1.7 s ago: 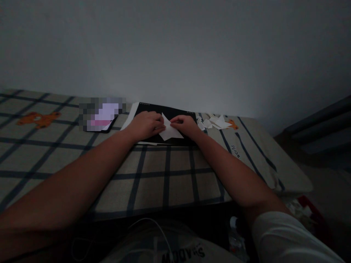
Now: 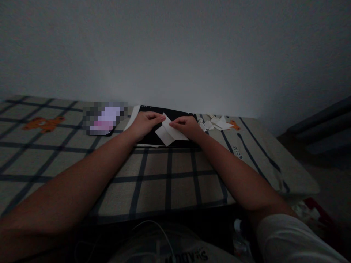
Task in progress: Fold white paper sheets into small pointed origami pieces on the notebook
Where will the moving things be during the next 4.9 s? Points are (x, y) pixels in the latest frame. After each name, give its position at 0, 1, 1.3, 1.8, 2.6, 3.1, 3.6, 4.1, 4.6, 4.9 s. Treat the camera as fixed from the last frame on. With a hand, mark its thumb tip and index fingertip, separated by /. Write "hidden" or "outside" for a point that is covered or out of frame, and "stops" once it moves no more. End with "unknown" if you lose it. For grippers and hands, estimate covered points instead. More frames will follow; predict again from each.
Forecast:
white folded origami paper: (168, 131) (166, 133) (168, 128) (169, 127) (169, 130) (169, 132) (170, 133) (168, 129) (163, 124) (161, 123)
left hand: (167, 118)/(165, 119) (164, 114)/(164, 116) (167, 118)/(165, 121) (167, 119)/(165, 121) (168, 124)/(160, 129) (168, 127)/(161, 131) (170, 128)/(164, 132) (168, 124)/(159, 128) (160, 119)/(155, 122) (158, 118)/(154, 120)
right hand: (170, 124)/(170, 127) (169, 125)/(168, 127) (171, 122)/(170, 124) (171, 122)/(170, 123) (171, 124)/(170, 126) (170, 128)/(171, 131) (168, 133)/(170, 134) (172, 137)/(168, 132) (171, 139)/(163, 128) (174, 134)/(165, 126)

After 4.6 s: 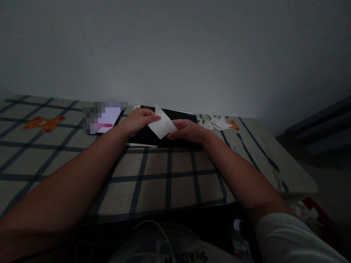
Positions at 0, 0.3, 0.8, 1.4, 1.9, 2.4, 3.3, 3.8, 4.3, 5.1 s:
white folded origami paper: (163, 124) (161, 123) (166, 128) (165, 128) (164, 128) (165, 129) (164, 121) (167, 126) (167, 128) (170, 129)
left hand: (160, 119)/(154, 122) (158, 118)/(154, 120) (165, 123)/(158, 128) (162, 114)/(162, 119) (161, 111)/(161, 113) (155, 109)/(159, 112) (160, 110)/(158, 119) (154, 111)/(154, 113) (166, 132)/(168, 131) (165, 135)/(169, 132)
right hand: (171, 139)/(162, 128) (174, 134)/(164, 125) (171, 127)/(172, 128) (171, 126)/(173, 127) (171, 127)/(172, 128) (171, 127)/(172, 129) (175, 125)/(171, 122) (177, 123)/(174, 120) (173, 134)/(171, 133) (175, 131)/(169, 130)

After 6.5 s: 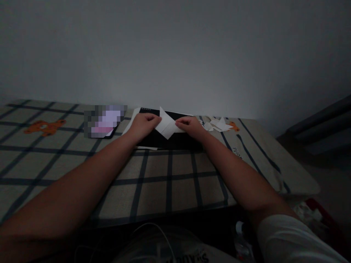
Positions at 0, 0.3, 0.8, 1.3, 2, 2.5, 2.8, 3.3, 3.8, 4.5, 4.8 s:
white folded origami paper: (167, 125) (171, 127) (172, 132) (170, 131) (166, 127) (167, 126) (168, 126) (169, 127) stops
left hand: (161, 119)/(161, 122) (161, 120)/(159, 113) (168, 127)/(167, 128) (168, 126)/(166, 128) (162, 124)/(163, 123) (163, 125)/(165, 122) (164, 125)/(167, 121) (164, 127)/(169, 122) (166, 128)/(169, 124) (166, 125)/(168, 124) (167, 128)/(170, 125)
right hand: (176, 124)/(173, 125) (178, 123)/(174, 124) (175, 124)/(173, 124) (174, 124)/(172, 118) (175, 132)/(171, 131) (176, 128)/(171, 128) (176, 127)/(172, 128) (175, 126)/(173, 129) (176, 123)/(174, 125) stops

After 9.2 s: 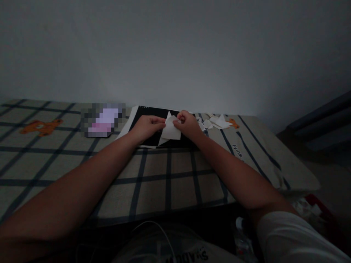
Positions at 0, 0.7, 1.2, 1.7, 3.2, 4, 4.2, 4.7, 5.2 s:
left hand: (167, 125)/(168, 123) (161, 122)/(159, 122) (167, 133)/(171, 129) (167, 134)/(169, 127) (173, 145)/(173, 129) stops
right hand: (175, 122)/(178, 121) (178, 120)/(177, 120) (178, 123)/(179, 123) (179, 119)/(177, 121) (178, 123)/(179, 125) (177, 126)/(178, 128) stops

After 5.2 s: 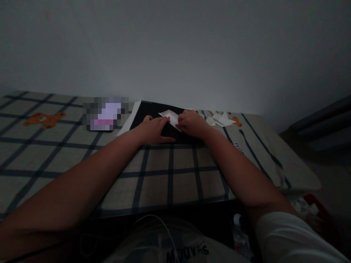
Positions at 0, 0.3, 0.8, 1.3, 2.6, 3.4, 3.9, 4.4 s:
left hand: (174, 139)/(170, 119) (174, 140)/(171, 120) (174, 140)/(173, 122) (174, 140)/(173, 123) (176, 140)/(174, 123) stops
right hand: (178, 125)/(179, 126) (178, 126)/(180, 127) (179, 125)/(178, 126) (178, 126)/(179, 126) (178, 130)/(176, 129) (171, 131)/(178, 127) (183, 114)/(178, 113) (176, 122)/(171, 116)

